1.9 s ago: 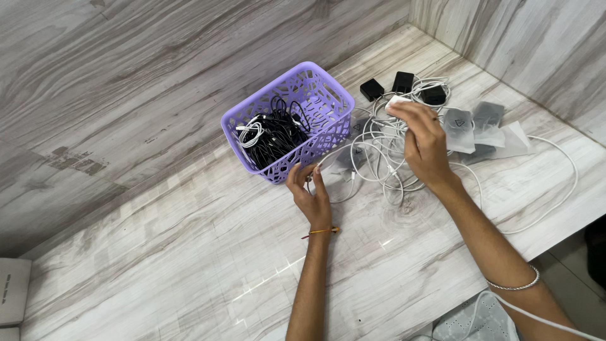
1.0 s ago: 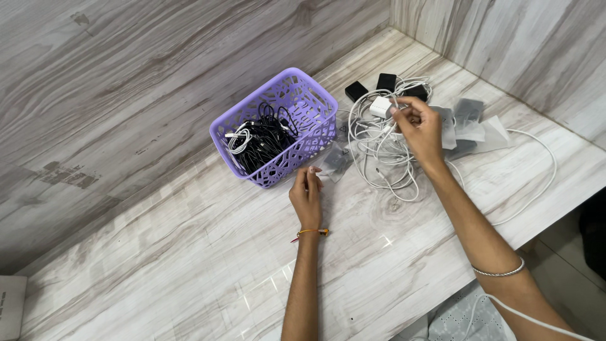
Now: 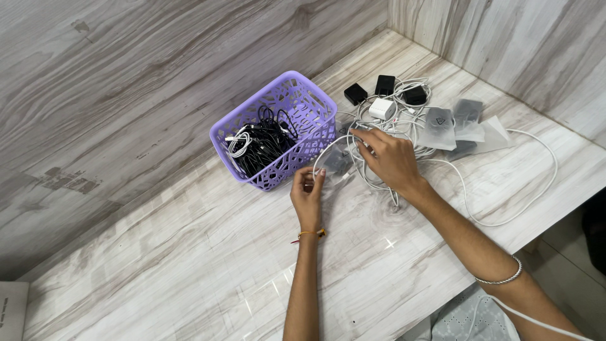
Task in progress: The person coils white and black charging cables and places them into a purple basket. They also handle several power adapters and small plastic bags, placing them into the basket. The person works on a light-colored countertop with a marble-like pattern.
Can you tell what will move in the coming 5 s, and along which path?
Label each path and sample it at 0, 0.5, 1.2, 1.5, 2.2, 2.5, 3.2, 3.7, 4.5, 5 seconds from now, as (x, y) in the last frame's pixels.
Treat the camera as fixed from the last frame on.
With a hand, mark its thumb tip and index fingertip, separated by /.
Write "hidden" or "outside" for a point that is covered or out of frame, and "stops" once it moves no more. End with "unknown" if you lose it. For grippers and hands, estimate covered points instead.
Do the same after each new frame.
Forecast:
white charging cable: (336, 153) (323, 161) (337, 177) (339, 176) (324, 181) (327, 170) (338, 179) (337, 174) (346, 182) (321, 181)
left hand: (322, 172)/(319, 172) (306, 170)/(307, 168) (348, 189)/(348, 180) (323, 179)/(323, 159) (304, 171)/(313, 179) (314, 170)/(320, 171) (328, 176)/(325, 176) (330, 177)/(328, 177) (338, 184)/(335, 187) (302, 178)/(314, 178)
right hand: (358, 145)/(352, 131) (357, 163)/(344, 148) (338, 170)/(332, 159) (345, 169)/(335, 157) (337, 185)/(330, 170) (336, 163)/(332, 161) (343, 176)/(345, 164) (340, 163)/(340, 166) (340, 186)/(342, 172) (341, 180)/(342, 170)

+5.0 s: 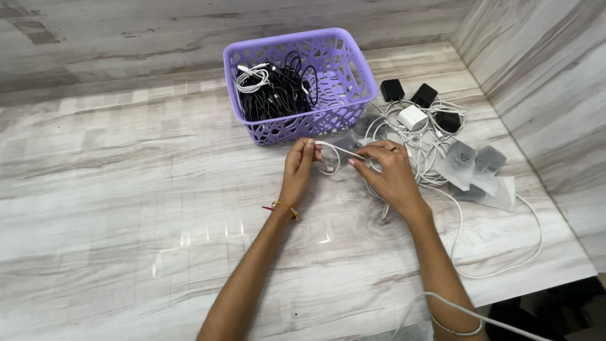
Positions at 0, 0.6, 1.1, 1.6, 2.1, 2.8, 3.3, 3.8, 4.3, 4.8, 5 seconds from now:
white charging cable: (329, 155) (324, 152) (324, 168) (325, 164) (333, 164) (329, 164) (319, 160) (294, 144) (331, 167) (341, 157) (339, 172)
left hand: (311, 142)/(322, 148) (308, 145)/(318, 150) (333, 161)/(329, 172) (309, 141)/(317, 158) (319, 150)/(332, 158) (321, 152)/(324, 153) (308, 145)/(314, 152) (269, 130)/(278, 133) (320, 150)/(323, 155) (322, 148)/(329, 147) (330, 155)/(337, 158)
right hand: (350, 164)/(355, 154) (336, 161)/(340, 158) (337, 167)/(337, 163) (335, 165)/(339, 155) (344, 157)/(349, 145) (336, 167)/(344, 134) (335, 168)/(334, 160) (357, 157)/(360, 150) (329, 170)/(337, 154) (347, 153)/(344, 145) (338, 163)/(334, 151)

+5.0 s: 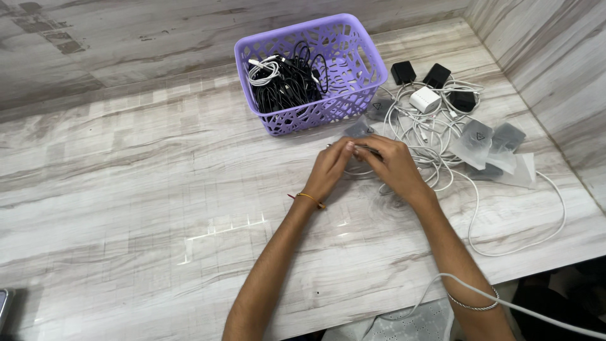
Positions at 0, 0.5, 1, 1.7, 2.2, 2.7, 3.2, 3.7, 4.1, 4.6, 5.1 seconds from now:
white charging cable: (359, 159) (354, 156) (351, 156) (352, 163) (356, 150) (356, 157) (346, 151) (342, 138) (346, 144) (355, 156) (344, 155)
left hand: (349, 143)/(355, 146) (337, 136)/(344, 153) (333, 138)/(342, 154) (343, 145)/(347, 156) (335, 139)/(349, 155) (341, 138)/(353, 156) (325, 130)/(334, 151) (320, 123)/(332, 141) (325, 127)/(333, 145) (358, 153)/(357, 158) (336, 137)/(342, 153)
right hand: (357, 150)/(352, 139) (352, 152)/(350, 149) (364, 147)/(354, 149) (353, 157)/(354, 152) (363, 138)/(357, 138) (348, 147)/(346, 148) (348, 154)/(355, 141) (362, 145)/(358, 138) (351, 153)/(353, 135) (366, 155)/(351, 129) (350, 163)/(352, 138)

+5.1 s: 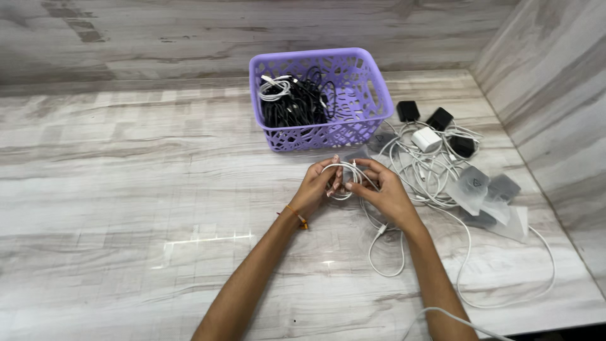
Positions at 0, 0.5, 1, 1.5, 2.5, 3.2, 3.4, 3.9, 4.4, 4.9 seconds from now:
white charging cable: (343, 179) (352, 181) (357, 197) (346, 180) (302, 151) (319, 152) (331, 157) (341, 171) (351, 194) (332, 168)
tangle of white cables: (425, 174) (425, 174) (425, 174) (425, 174) (453, 159) (438, 170) stops
left hand: (336, 160)/(342, 177) (349, 166)/(351, 167) (349, 163)/(348, 193) (322, 151)/(329, 174) (271, 140)/(288, 152) (293, 139)/(307, 152) (300, 144)/(316, 156) (318, 151)/(329, 169) (343, 173)/(347, 184) (312, 149)/(322, 162)
right hand: (349, 187)/(352, 163) (358, 168)/(348, 161) (357, 177)/(356, 165) (356, 189)/(363, 175) (521, 147)/(502, 144) (341, 183)/(355, 150) (347, 177)/(360, 140) (345, 173)/(347, 154) (353, 176)/(346, 168) (344, 178)/(339, 170)

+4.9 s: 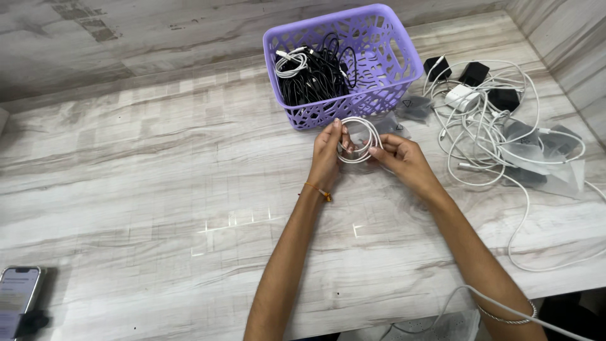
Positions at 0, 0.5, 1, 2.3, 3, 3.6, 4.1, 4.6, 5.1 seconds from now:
white charging cable: (358, 140) (336, 128) (365, 130) (365, 152) (366, 148) (381, 134) (377, 139) (376, 143) (374, 149)
left hand: (336, 122)/(347, 135) (317, 118)/(324, 126) (372, 139)/(369, 118) (359, 131)/(343, 163) (352, 124)/(354, 152) (369, 132)/(369, 124) (359, 132)/(363, 121) (368, 139)/(375, 126) (362, 131)/(364, 124)
right hand: (372, 150)/(366, 142) (373, 155)/(367, 142) (369, 169)/(369, 165) (387, 139)/(384, 129) (375, 151)/(376, 127) (407, 130)/(397, 116) (398, 133)/(391, 121) (400, 130)/(389, 123) (396, 133)/(385, 128)

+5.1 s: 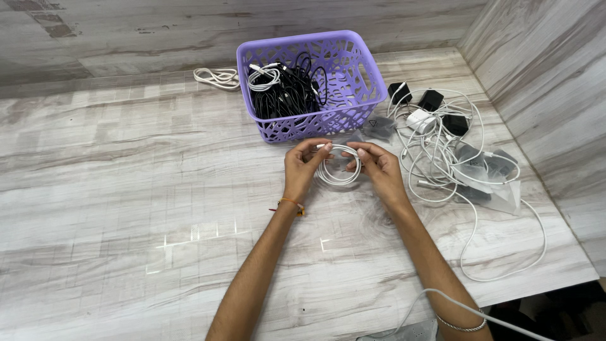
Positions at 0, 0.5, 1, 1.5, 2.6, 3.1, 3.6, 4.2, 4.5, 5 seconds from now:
white charging cable: (338, 165) (347, 159) (342, 159) (343, 160) (335, 157) (342, 149) (288, 75) (264, 98) (255, 100) (255, 103)
left hand: (328, 147)/(329, 140) (326, 146)/(337, 147) (328, 146)/(332, 136) (328, 148)/(336, 137) (320, 143)/(324, 137) (302, 134)/(322, 133) (297, 132)/(324, 142) (292, 130)/(322, 141) stops
right hand: (359, 151)/(349, 145) (366, 146)/(359, 138) (359, 149)/(353, 140) (360, 153)/(357, 138) (351, 156)/(348, 146) (358, 148)/(356, 134) (309, 71)/(303, 60) (264, 88)/(267, 79) (261, 109)/(259, 100) (267, 116)/(258, 114)

